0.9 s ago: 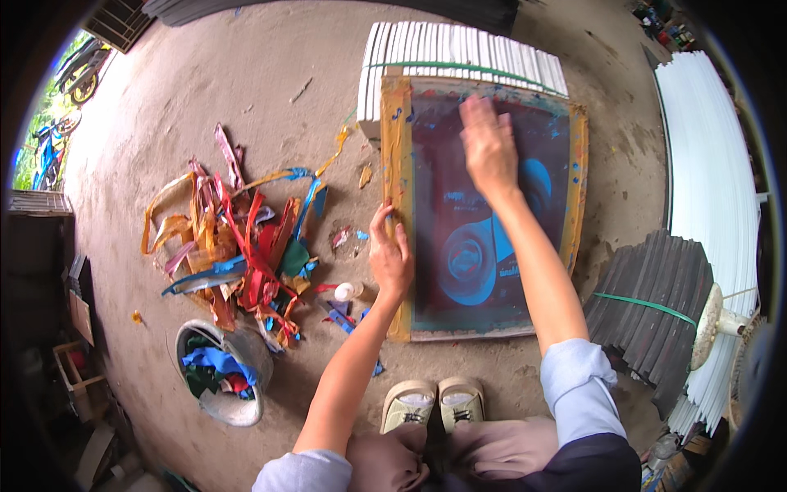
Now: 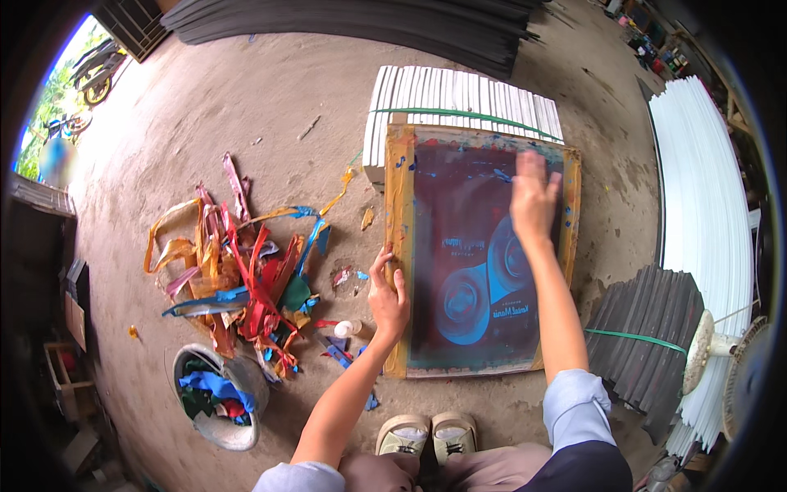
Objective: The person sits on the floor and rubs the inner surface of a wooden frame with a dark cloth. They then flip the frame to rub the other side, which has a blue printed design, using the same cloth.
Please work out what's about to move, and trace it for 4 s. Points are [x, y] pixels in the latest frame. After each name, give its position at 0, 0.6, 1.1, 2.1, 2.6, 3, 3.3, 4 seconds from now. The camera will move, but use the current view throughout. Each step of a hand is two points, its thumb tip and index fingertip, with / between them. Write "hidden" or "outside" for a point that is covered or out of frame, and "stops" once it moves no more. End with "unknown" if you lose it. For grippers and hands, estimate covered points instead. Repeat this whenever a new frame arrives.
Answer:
right hand: [503, 182]/[507, 159] [481, 195]/[492, 173] [473, 191]/[485, 167] [528, 230]/[533, 205] [549, 228]/[557, 204] [552, 247]/[559, 222] [541, 217]/[549, 194] [442, 278]/[431, 253]

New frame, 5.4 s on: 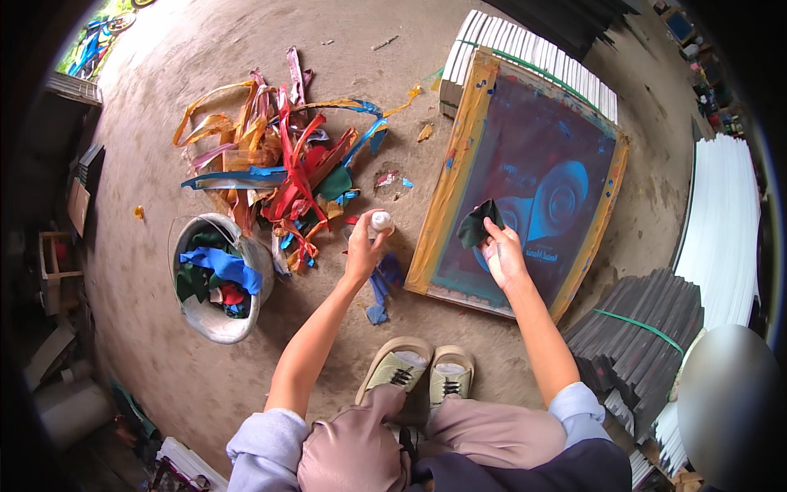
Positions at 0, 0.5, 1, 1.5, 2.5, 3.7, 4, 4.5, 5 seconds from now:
small plastic bottle with white cap: [380, 224] [456, 230] [466, 234] [386, 213] [383, 219] stops
dark cloth: [477, 225] [480, 238] [483, 243] [495, 217] [518, 162] [507, 149] [511, 146] [530, 164] [532, 171]
left hand: [389, 232]/[378, 211] [462, 247]/[450, 226] [466, 248]/[459, 227] [394, 220]/[386, 200] [451, 196]/[432, 169] [446, 202]/[428, 176] stops
right hand: [486, 216]/[480, 213] [482, 229]/[477, 221] [488, 232]/[483, 223] [507, 217]/[501, 189] [512, 171]/[520, 156] [503, 165]/[500, 160] [512, 158]/[509, 154] [529, 178]/[526, 173] [535, 183]/[535, 178]

